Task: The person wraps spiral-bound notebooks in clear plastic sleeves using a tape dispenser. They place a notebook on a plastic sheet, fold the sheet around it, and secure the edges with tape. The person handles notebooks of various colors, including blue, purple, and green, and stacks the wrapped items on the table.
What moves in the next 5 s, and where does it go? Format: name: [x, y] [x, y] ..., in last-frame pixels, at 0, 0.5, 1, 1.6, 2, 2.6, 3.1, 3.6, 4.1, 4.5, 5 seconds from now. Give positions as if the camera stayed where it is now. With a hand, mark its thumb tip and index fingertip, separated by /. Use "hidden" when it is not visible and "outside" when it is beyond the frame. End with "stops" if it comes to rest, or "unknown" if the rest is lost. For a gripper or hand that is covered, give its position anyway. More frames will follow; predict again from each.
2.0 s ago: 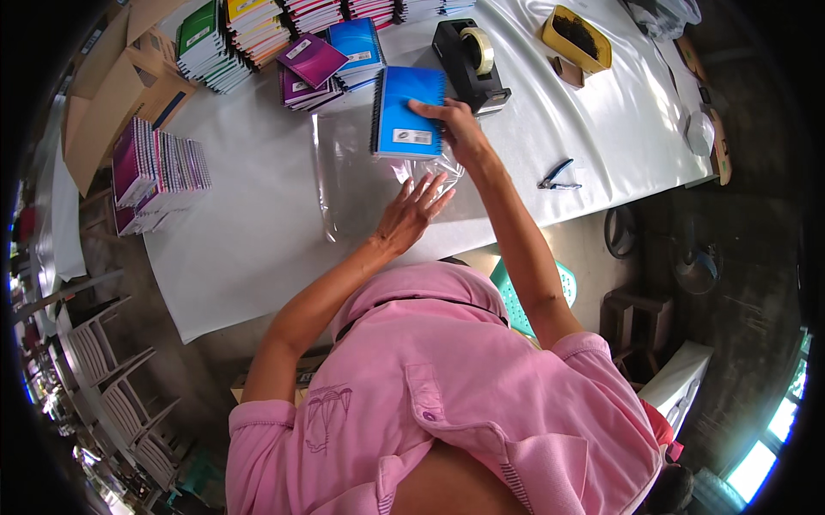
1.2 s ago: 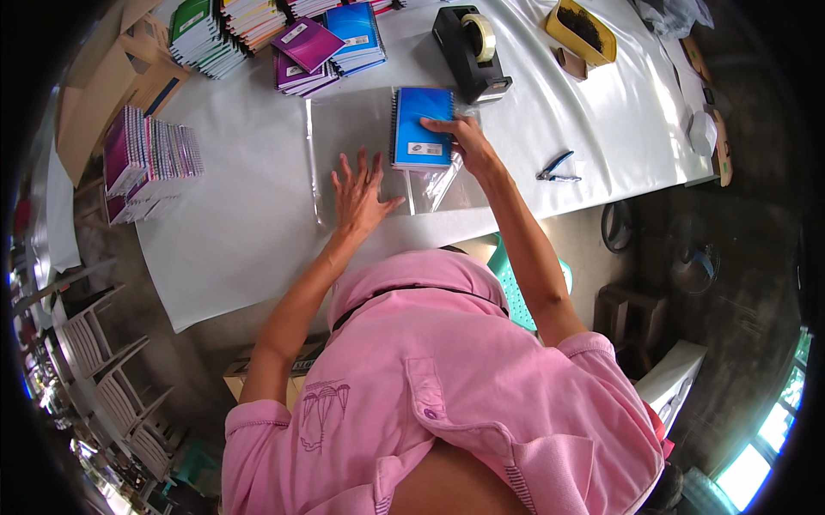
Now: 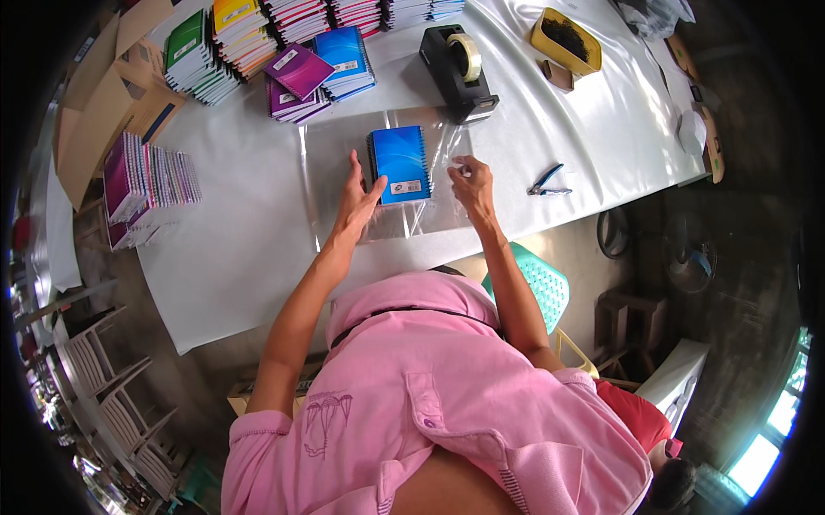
clear plastic wrapping sheet: [391, 176] [388, 176] [384, 175] [377, 177] [376, 177] [379, 176] [375, 176] [369, 179] [389, 172] [393, 170] [397, 171]
left hand: [387, 176]/[350, 155] [390, 164]/[360, 150] [401, 169]/[362, 140] [386, 172]/[353, 149] [391, 168]/[356, 148] [395, 171]/[360, 145] [338, 197]/[323, 167] [345, 225]/[303, 199] [374, 218]/[369, 169] [376, 152]/[396, 150] [386, 159]/[408, 151]
right hand: [450, 168]/[454, 160] [396, 210]/[392, 184] [430, 138]/[421, 123] [413, 160]/[401, 140] [424, 167]/[405, 149] [395, 121]/[404, 114] [428, 182]/[404, 174] [405, 185]/[399, 179] [392, 178]/[396, 180] [388, 183]/[389, 176] [415, 192]/[401, 177]

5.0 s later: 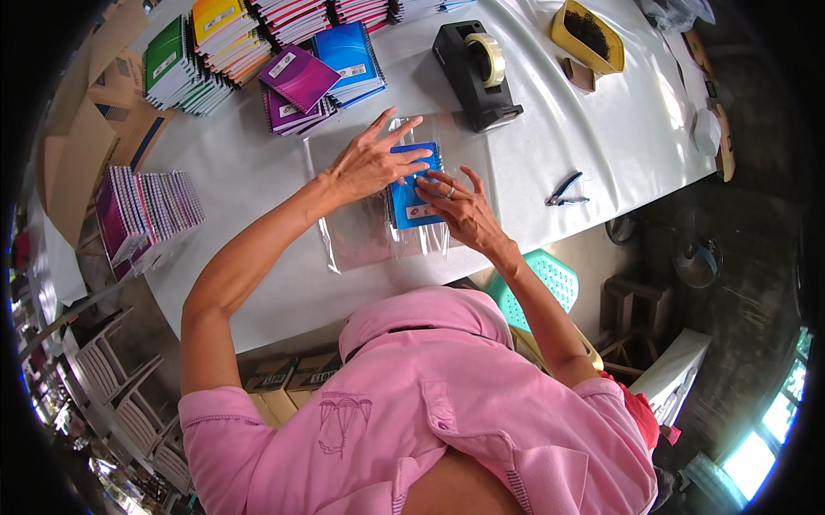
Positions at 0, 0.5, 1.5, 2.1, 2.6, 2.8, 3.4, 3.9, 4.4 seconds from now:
left hand: [403, 174]/[426, 166] [406, 167]/[442, 139] [405, 159]/[459, 109] [414, 158]/[451, 98] [409, 159]/[449, 99] [407, 159]/[448, 96] [416, 151]/[439, 94] [408, 208]/[393, 175] [409, 218]/[436, 188]
right hand: [434, 208]/[419, 193] [432, 209]/[417, 194] [523, 94]/[511, 92] [518, 128]/[527, 129] [521, 133]/[530, 130] [476, 157]/[488, 153] [423, 189]/[449, 171] [426, 209]/[450, 149] [451, 210]/[445, 156]

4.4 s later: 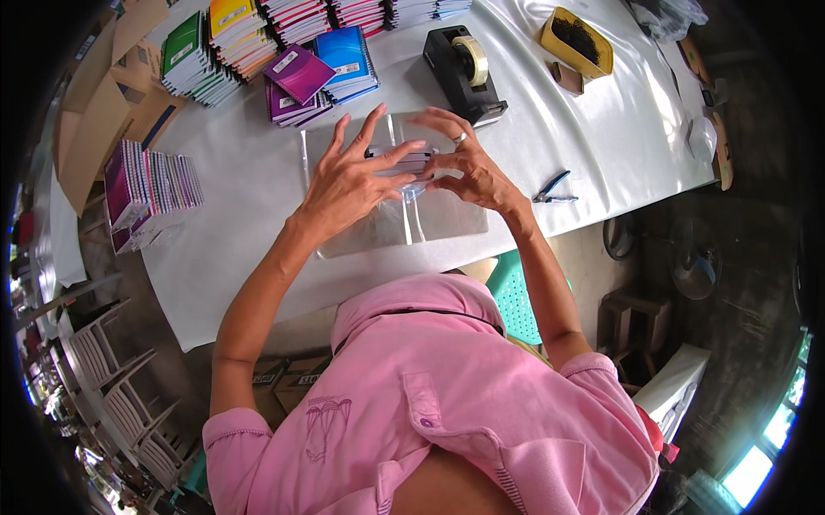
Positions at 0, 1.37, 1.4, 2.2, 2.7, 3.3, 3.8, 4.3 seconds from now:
left hand: [390, 200]/[414, 171] [390, 175]/[395, 155] [388, 173]/[393, 154] [376, 170]/[394, 147] [370, 183]/[403, 152] [371, 182]/[405, 152] [384, 181]/[408, 145] [430, 181]/[449, 117]
right hand: [432, 195]/[422, 139] [409, 173]/[415, 156] [409, 170]/[415, 154] [416, 160]/[407, 150] [490, 100]/[490, 100] [489, 144]/[491, 149] [410, 186]/[413, 204] [381, 205]/[371, 209]

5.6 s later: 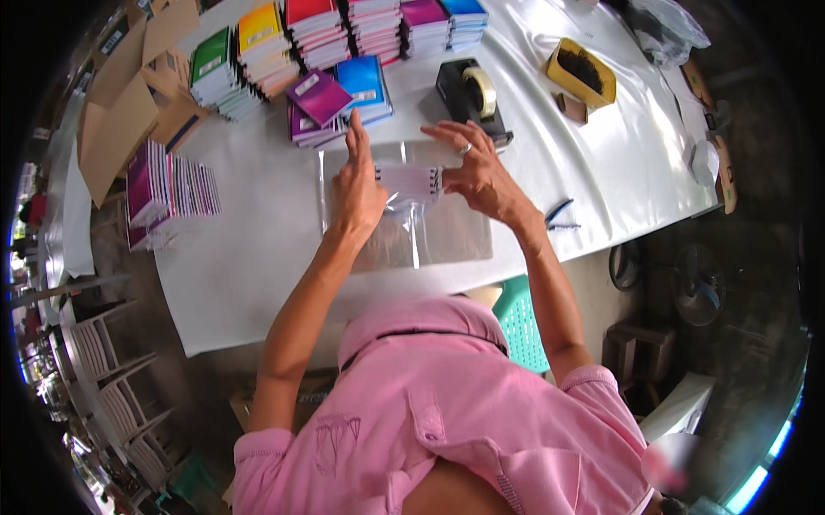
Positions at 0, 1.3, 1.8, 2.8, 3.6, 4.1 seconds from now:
left hand: [375, 183]/[357, 113] [395, 201]/[396, 172] [389, 207]/[394, 178] [348, 189]/[341, 162] [390, 198]/[396, 176] [378, 210]/[363, 179]
right hand: [450, 193]/[444, 188] [439, 197]/[440, 175] [425, 209]/[421, 181] [438, 205]/[430, 171] [418, 202]/[419, 176] [417, 204]/[418, 177]

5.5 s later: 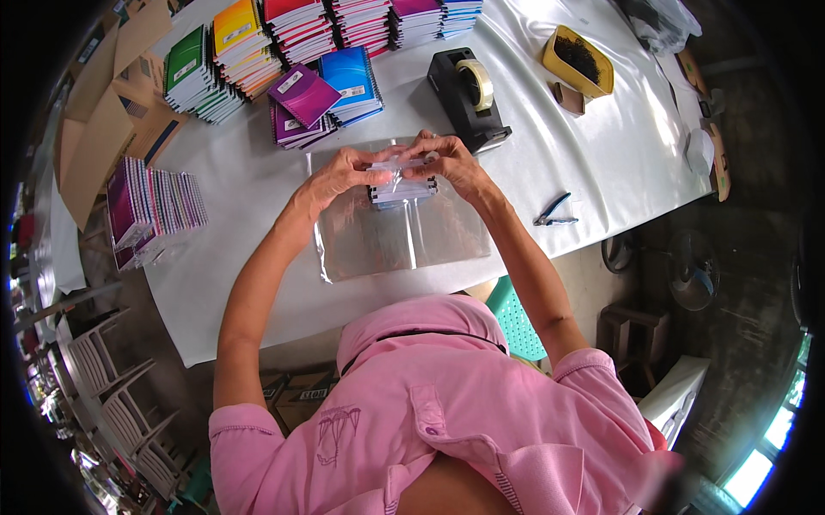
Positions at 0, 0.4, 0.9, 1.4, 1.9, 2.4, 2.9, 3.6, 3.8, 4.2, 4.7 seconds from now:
bundle of spiral notebooks with blue and purple outer covers: [402, 185] [405, 189] [404, 188] [408, 186] [410, 189] [418, 206] [227, 218] [133, 197] [134, 198] [130, 205] [130, 205]
clear plastic wrapping sheet: [402, 178] [405, 186] [404, 188] [408, 186] [410, 189] [418, 206] [227, 218] [133, 197] [134, 198] [130, 205] [130, 205]
left hand: [387, 182]/[398, 158] [384, 204]/[395, 174] [378, 209]/[404, 178] [378, 209]/[406, 178] [384, 209]/[409, 178] [411, 216]/[421, 186] [105, 262]/[108, 234] [104, 243]/[105, 222] [101, 237]/[100, 215] [97, 251]/[91, 238] [225, 139]/[214, 114]
right hand: [409, 179]/[403, 164] [416, 183]/[405, 179] [494, 122]/[496, 123] [512, 158]/[516, 160] [407, 210]/[410, 227] [430, 214]/[425, 222] [218, 225]/[254, 187] [140, 209]/[133, 168] [146, 210]/[134, 169] [174, 175]/[161, 138] [430, 23]/[419, 12]

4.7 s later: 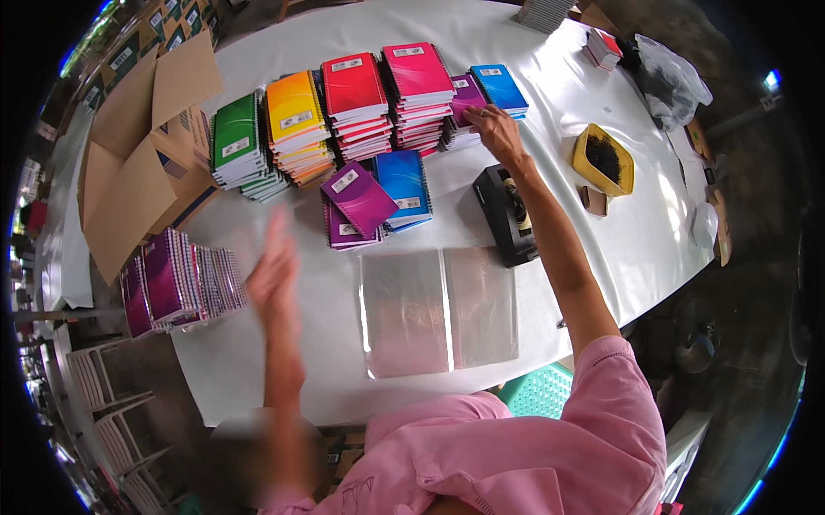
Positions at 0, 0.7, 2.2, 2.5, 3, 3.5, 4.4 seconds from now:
purple spiral notebook: [360, 197] [360, 197] [347, 236] [363, 240] hidden hidden hidden
blue spiral notebook: [402, 184] [402, 184] [412, 181] [384, 217] [370, 195] [343, 193] [272, 193]
pink spiral notebook: [418, 70] [418, 70] [418, 70] [418, 70] [429, 60] [379, 210] [332, 211]
red spiral notebook: [353, 84] [353, 84] [353, 84] [353, 84] [353, 84] [353, 84] [303, 227]
left hand: [291, 253]/[276, 218] [445, 147]/[473, 156] [326, 233]/[342, 220] [308, 224]/[359, 219] [349, 183]/[366, 176] [332, 190]/[354, 179] [272, 221]/[285, 207]
right hand: [478, 125]/[468, 112] [505, 138]/[491, 125] [414, 188]/[438, 172] [391, 192]/[370, 182] [433, 61]/[456, 60] [349, 124]/[333, 104] [319, 127]/[296, 118]

